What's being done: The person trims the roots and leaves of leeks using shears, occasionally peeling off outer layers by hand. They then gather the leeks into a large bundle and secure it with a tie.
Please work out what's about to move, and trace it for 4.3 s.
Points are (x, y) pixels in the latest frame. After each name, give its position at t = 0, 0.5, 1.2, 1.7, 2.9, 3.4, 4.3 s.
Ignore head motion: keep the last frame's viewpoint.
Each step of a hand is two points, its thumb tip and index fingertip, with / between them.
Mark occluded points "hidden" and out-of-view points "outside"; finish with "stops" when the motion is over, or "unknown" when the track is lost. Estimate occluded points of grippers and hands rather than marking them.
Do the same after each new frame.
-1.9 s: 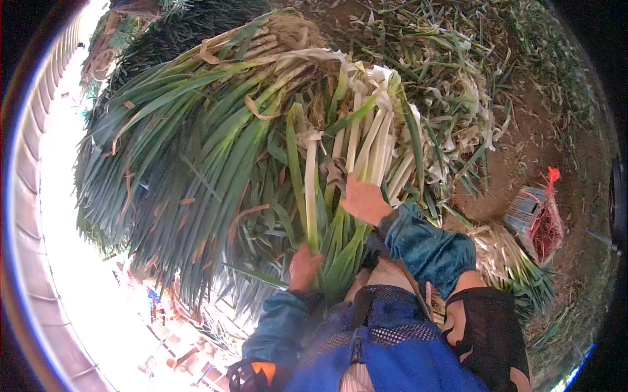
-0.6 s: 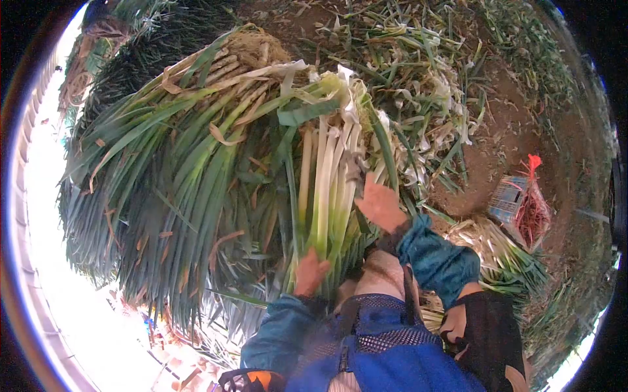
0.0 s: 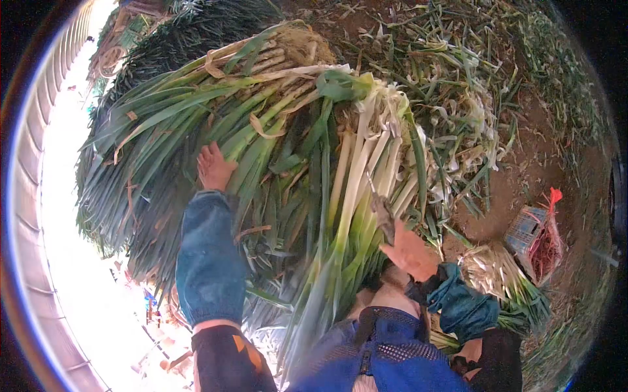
metal trimming tool: (382, 211) (330, 234) (348, 217) (340, 201) (333, 218) (360, 209) (350, 218)
single leek: (250, 137) (304, 194) (304, 182) (303, 208) (332, 216) hidden hidden
thin leafy leek: hidden hidden hidden hidden hidden (265, 156) (366, 84)
left hand: (227, 159)/(217, 148) (299, 236)/(297, 226) (313, 198)/(300, 190) (307, 228)/(298, 221) (337, 251)/(336, 242) (274, 177)/(266, 171) (322, 35)/(325, 23)
right hand: (385, 247)/(398, 220) (346, 269)/(353, 244) (355, 251)/(364, 228) (348, 234)/(359, 215) (351, 244)/(360, 218) (366, 248)/(377, 221) (358, 251)/(370, 225)

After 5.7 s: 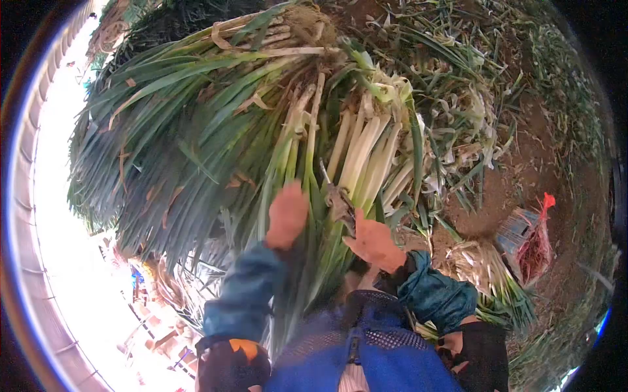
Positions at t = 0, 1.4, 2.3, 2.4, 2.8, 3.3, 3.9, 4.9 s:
metal trimming tool: (339, 203) (333, 182) (317, 225) (316, 216) (329, 201) (325, 204) (328, 193) (320, 202)
single leek: (308, 167) (311, 223) hidden hidden hidden hidden hidden hidden
single leek: (292, 162) (292, 162) (292, 162) (292, 162) (292, 162) (297, 180) (292, 209) (281, 193)
torn green leek leaf: hidden hidden (285, 143) (285, 143) (286, 67) hidden hidden hidden
left hand: (306, 195)/(296, 188) (313, 247)/(304, 241) (278, 200)/(287, 190) (278, 196)/(287, 190) (271, 55)/(280, 41) (301, 197)/(295, 189) (297, 228)/(289, 215) (288, 217)/(290, 201)
right hand: (347, 239)/(360, 214) (343, 210)/(355, 192) (333, 260)/(341, 230) (330, 251)/(338, 219) (337, 239)/(350, 210) (334, 237)/(347, 219) (339, 230)/(352, 211) (335, 242)/(347, 207)

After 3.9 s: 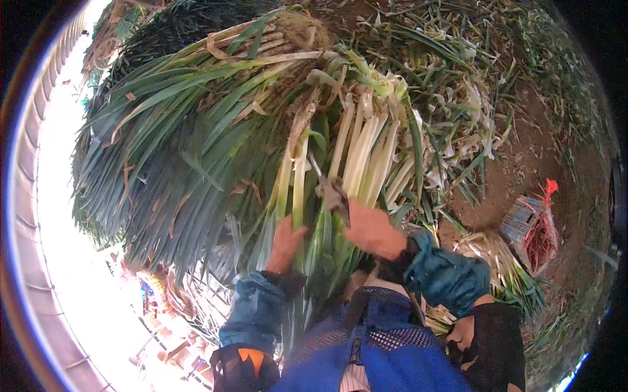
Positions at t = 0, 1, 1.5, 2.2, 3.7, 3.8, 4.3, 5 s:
metal trimming tool: (332, 193) (325, 202) (370, 162) (337, 222) (341, 162) (338, 147) (350, 134) (378, 158)
single leek: (297, 211) (286, 195) (338, 201) hidden hidden hidden hidden hidden
single leek: (282, 196) (282, 196) (282, 196) (292, 188) (316, 192) (317, 191) (324, 178) (359, 196)
left hand: (304, 229)/(295, 217) (294, 218)/(295, 203) (340, 233)/(332, 214) (301, 215)/(299, 209) (325, 222)/(324, 213) (325, 221)/(326, 212) (329, 208)/(328, 201) (366, 229)/(350, 210)
right hand: (344, 228)/(356, 209) (342, 240)/(351, 205) (375, 195)/(389, 175) (351, 257)/(360, 229) (353, 193)/(365, 172) (349, 177)/(361, 159) (357, 163)/(370, 148) (384, 188)/(394, 161)

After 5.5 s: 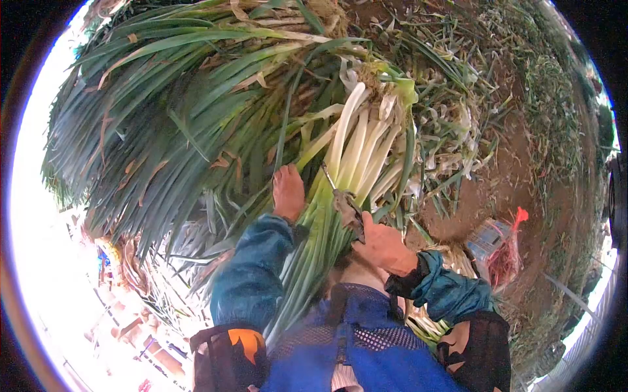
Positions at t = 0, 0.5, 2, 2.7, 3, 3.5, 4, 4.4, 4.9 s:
metal trimming tool: (347, 209) (365, 205) (378, 131) (366, 177) (371, 183) (400, 300) hidden hidden hidden
bundle of peeled leeks: (341, 191) (341, 191) (341, 191) (349, 184) (351, 189) (345, 206) (339, 213) (336, 208) (351, 209)
single leek: (302, 162) (341, 175) (420, 165) hidden hidden hidden hidden hidden hidden
left hand: (294, 179)/(294, 170) (336, 193)/(315, 172) (331, 201)/(334, 187) (335, 211)/(329, 191) (329, 208)/(324, 190) (323, 192)/(322, 181) (362, 202)/(363, 193) (328, 199)/(323, 187) (354, 205)/(335, 171)
right hand: (356, 244)/(367, 216) (365, 244)/(381, 220) (380, 162)/(388, 154) (371, 209)/(385, 190) (370, 220)/(386, 204) (388, 314)/(388, 311) (370, 381)/(370, 382) (373, 375)/(375, 373) (418, 225)/(429, 222)

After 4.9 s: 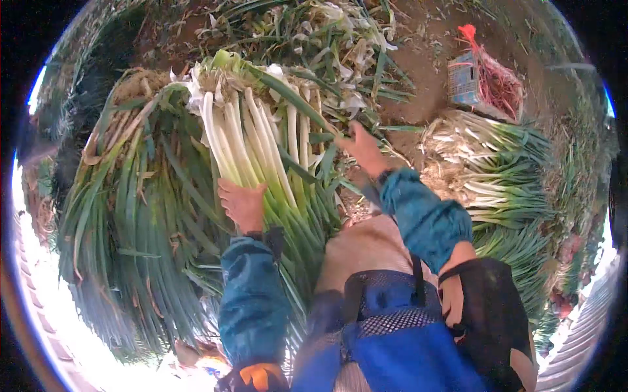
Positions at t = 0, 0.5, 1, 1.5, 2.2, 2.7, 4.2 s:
bundle of peeled leeks: (265, 191) (261, 167) (262, 166) (261, 157) (249, 155) stops
left hand: (263, 186)/(217, 182) (261, 184)/(220, 176) (257, 185)/(220, 179) (256, 180)/(220, 175) (256, 185)/(222, 181) (257, 183)/(223, 179) (256, 175)/(225, 176)
right hand: (337, 141)/(353, 125) (298, 154)/(305, 132) (315, 101)/(311, 101) (291, 97)/(289, 71) (280, 73)/(284, 72) (296, 78)/(295, 75) (291, 98)/(289, 99)

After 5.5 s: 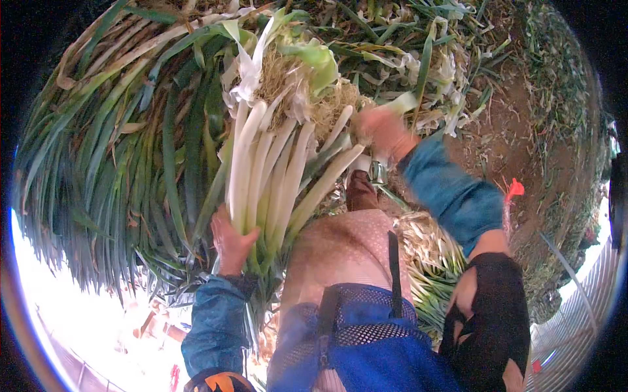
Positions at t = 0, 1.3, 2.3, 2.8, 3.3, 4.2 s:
bundle of peeled leeks: (263, 218) (260, 216) (258, 225) (262, 229) (264, 237) (258, 245)
clump of leek peelings: hidden (273, 34) (231, 120) outside hidden hidden
left hand: (254, 229)/(221, 205) (280, 235)/(248, 216) (272, 234)/(252, 218) (274, 235)/(256, 220) (282, 241)/(265, 225) (277, 244)/(263, 226)
right hand: (367, 125)/(364, 122) (395, 1)/outside (247, 155)/(239, 150) outside (273, 104)/(272, 98) (247, 138)/(252, 132)

